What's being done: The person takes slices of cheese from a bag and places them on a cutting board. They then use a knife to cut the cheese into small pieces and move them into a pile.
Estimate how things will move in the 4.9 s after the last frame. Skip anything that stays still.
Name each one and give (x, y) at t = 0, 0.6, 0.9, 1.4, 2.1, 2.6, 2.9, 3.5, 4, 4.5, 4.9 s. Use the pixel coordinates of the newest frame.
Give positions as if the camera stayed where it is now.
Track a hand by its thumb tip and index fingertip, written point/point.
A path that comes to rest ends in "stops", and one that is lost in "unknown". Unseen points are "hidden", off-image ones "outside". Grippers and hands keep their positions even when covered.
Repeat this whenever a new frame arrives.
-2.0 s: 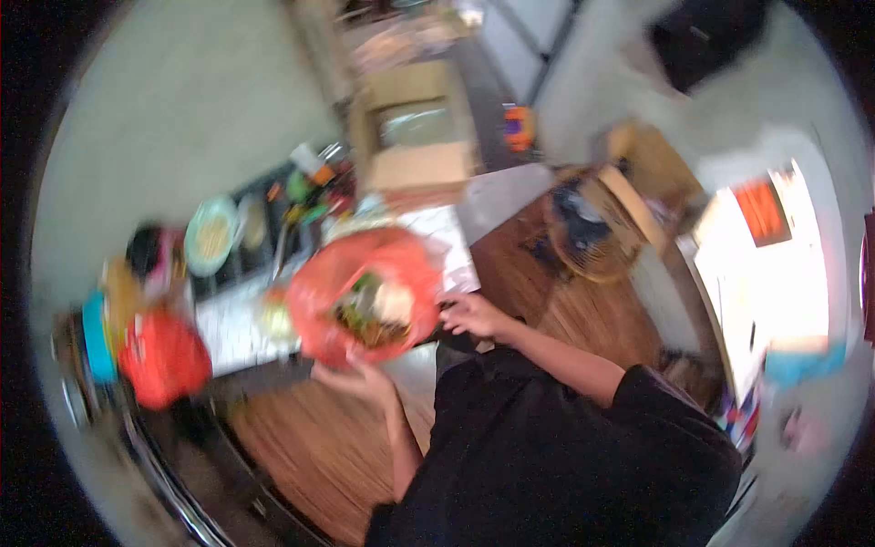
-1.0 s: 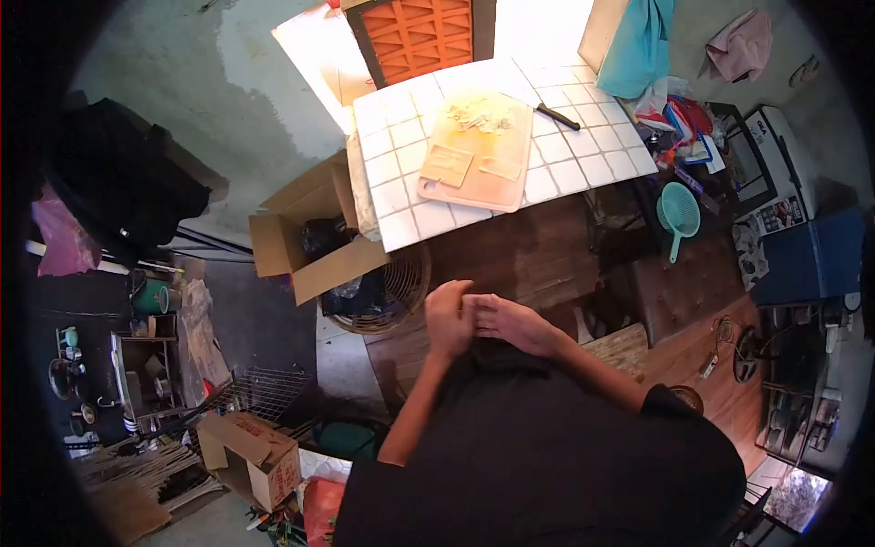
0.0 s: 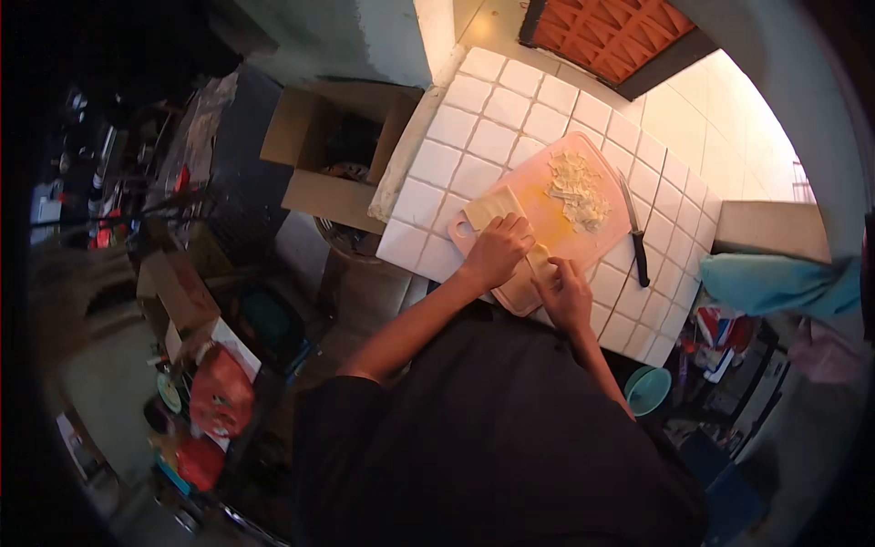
black-handled kitchen knife: (636, 230) (636, 230) (636, 230) (636, 230) (636, 230) (636, 230) (636, 230) (632, 220) (642, 232) (605, 252) (583, 270)
single cheese slice: (541, 263) (541, 262) (554, 277) (543, 265) (542, 268) (542, 270) (542, 270) (542, 270) (551, 267) (559, 258) (556, 257)
clear plastic cheese wrapper: (541, 260) (535, 258) (544, 270) (378, 164) (367, 155) (343, 125) hidden hidden hidden hidden hidden
left hand: (515, 253)/(522, 244) (521, 259)/(520, 251) (538, 261)/(537, 255) (397, 159)/(393, 159) (377, 192)/(379, 181) (359, 187)/(365, 188) (361, 187)/(364, 207) (528, 267)/(524, 251) (556, 255)/(551, 249) (553, 242)/(555, 229) (551, 251)/(548, 235)
right hand: (537, 279)/(551, 263) (532, 279)/(549, 256) (538, 278)/(556, 263) (545, 271)/(551, 271) (374, 183)/(396, 181) (371, 172)/(370, 166) (554, 224)/(560, 240) (636, 253)/(644, 245) (644, 268)/(642, 261) (615, 285)/(608, 286) (597, 296)/(591, 300)

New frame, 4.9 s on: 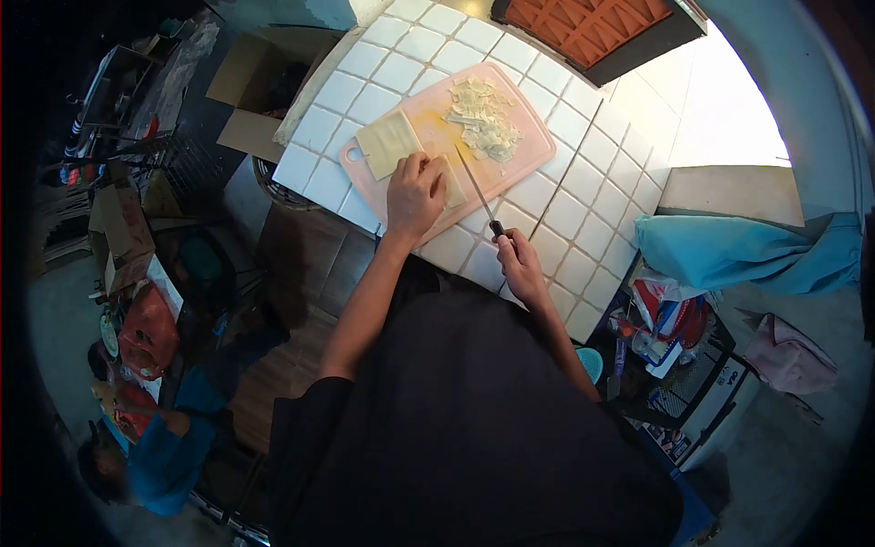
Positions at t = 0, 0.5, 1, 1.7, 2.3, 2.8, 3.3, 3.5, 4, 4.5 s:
black-handled kitchen knife: (487, 209) (472, 209) (466, 211) (472, 220) (485, 236) (500, 221) (485, 203) (478, 209) (470, 219) (466, 219)
left hand: (443, 178)/(440, 160) (449, 200)/(436, 168) (449, 203)/(436, 169) (449, 201)/(436, 169) (449, 201)/(436, 169) (443, 208)/(422, 172) (454, 211)/(431, 178) (456, 207)/(434, 176) (446, 202)/(430, 174) (445, 203)/(431, 176)
right hand: (500, 238)/(495, 245) (488, 236)/(485, 240) (480, 236)/(484, 241) (483, 242)/(488, 247) (503, 264)/(509, 270) (516, 248)/(515, 251) (500, 231)/(497, 237) (494, 233)/(494, 237) (485, 239)/(487, 249) (481, 240)/(488, 247)

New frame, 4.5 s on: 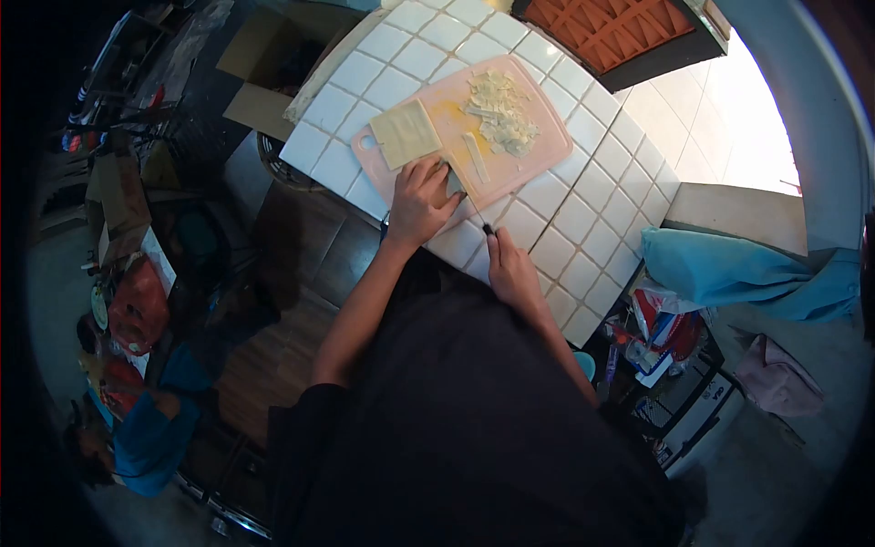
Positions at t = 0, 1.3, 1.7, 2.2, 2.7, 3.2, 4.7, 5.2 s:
black-handled kitchen knife: (477, 215) (496, 215) (483, 208) (488, 201) (501, 197) (526, 194) (479, 219) (478, 226)
single cheese slice: (453, 185) (453, 185) (453, 185) (453, 185) (459, 173) (455, 180) (441, 198) (433, 200)
left hand: (457, 196)/(446, 167) (461, 196)/(450, 164) (460, 196)/(448, 166) (461, 196)/(449, 167) (465, 185)/(462, 162) (449, 172)/(454, 150) (439, 193)/(432, 185) (438, 194)/(433, 186)
right hand: (491, 237)/(497, 245) (513, 242)/(516, 252) (500, 233)/(503, 242) (505, 226)/(511, 235) (515, 222)/(513, 235) (538, 224)/(530, 233) (499, 243)/(500, 250) (495, 248)/(501, 253)

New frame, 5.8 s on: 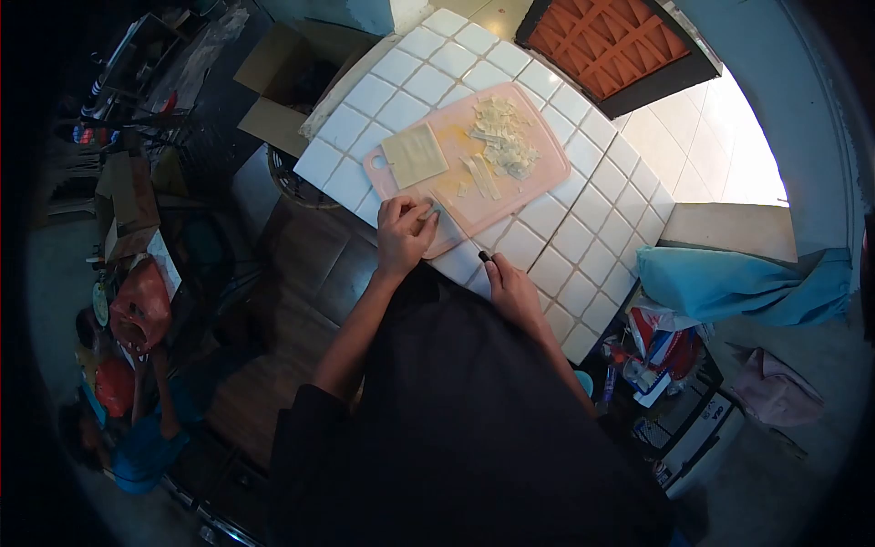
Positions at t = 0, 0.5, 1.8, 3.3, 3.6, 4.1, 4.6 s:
black-handled kitchen knife: (472, 241) (467, 238) (522, 214) (486, 225) (490, 221) (490, 220) (473, 234)
single cheese slice: (436, 217) (436, 217) (475, 167) (420, 219) (429, 218) (439, 209) (442, 200)
left hand: (434, 217)/(427, 206) (434, 217)/(426, 210) (467, 170)/(473, 161) (409, 217)/(409, 206) (435, 222)/(431, 211) (436, 208)/(430, 208) (442, 207)/(436, 199)
right hand: (488, 264)/(494, 268) (485, 260)/(489, 265) (535, 244)/(525, 254) (506, 248)/(503, 256) (509, 243)/(507, 251) (510, 242)/(507, 251) (492, 255)/(495, 261)

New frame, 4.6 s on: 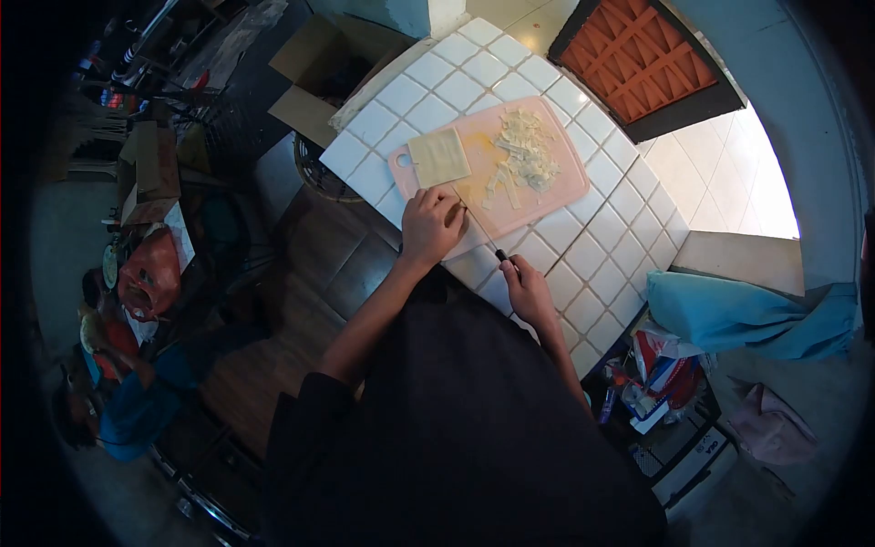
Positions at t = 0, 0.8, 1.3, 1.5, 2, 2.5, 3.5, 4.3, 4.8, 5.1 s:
black-handled kitchen knife: (488, 241) (484, 240) (485, 253) (473, 231) (489, 227) (474, 232) (470, 246) (463, 246) (467, 249) (507, 235)
left hand: (461, 211)/(456, 202) (452, 214)/(446, 204) (450, 219)/(446, 211) (449, 219)/(444, 213) (438, 220)/(429, 208) (437, 227)/(431, 216) (437, 222)/(429, 216) (429, 225)/(422, 216) (430, 224)/(423, 217) (444, 214)/(441, 208)
right hand: (505, 263)/(507, 269) (496, 265)/(500, 272) (493, 275)/(494, 278) (486, 256)/(491, 262) (503, 252)/(504, 266) (491, 256)/(492, 265) (489, 268)/(497, 276) (483, 265)/(490, 273) (485, 268)/(494, 276) (524, 262)/(526, 270)

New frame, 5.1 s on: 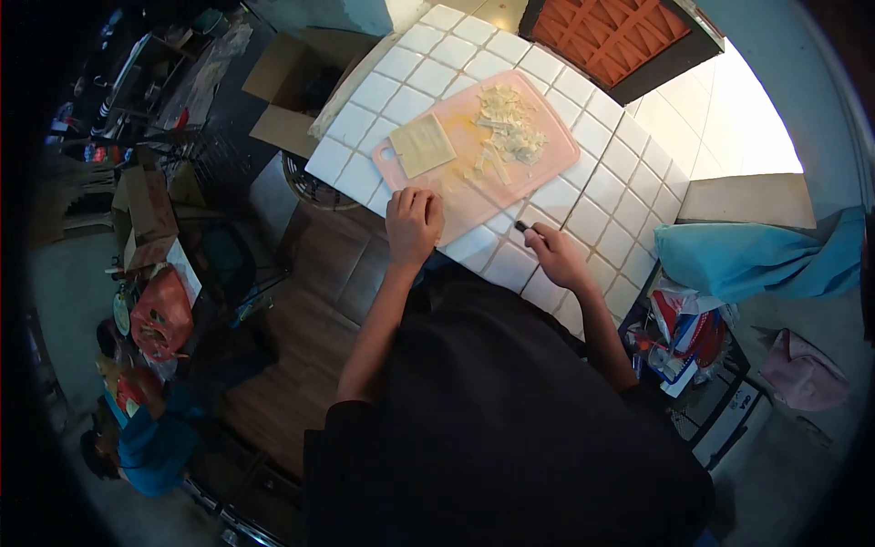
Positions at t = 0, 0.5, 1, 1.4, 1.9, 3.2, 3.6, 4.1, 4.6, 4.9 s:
black-handled kitchen knife: (503, 212) (554, 190) (571, 197) (577, 194) (535, 204) (532, 185) (544, 182) (503, 210) (495, 219) (496, 212)
left hand: (436, 200)/(431, 196) (425, 215)/(421, 207) (472, 175)/(466, 172) (505, 182)/(498, 178) (422, 170)/(428, 171) (468, 186)/(467, 181) (473, 180)/(470, 173) (459, 198)/(453, 188) stops
right hand: (525, 236)/(528, 244) (560, 222)/(552, 224) (568, 227)/(559, 225) (568, 224)/(556, 223) (546, 229)/(539, 233) (551, 208)/(544, 225) (560, 205)/(550, 221) (521, 238)/(523, 241) (514, 244)/(519, 252) (517, 237)/(521, 246)

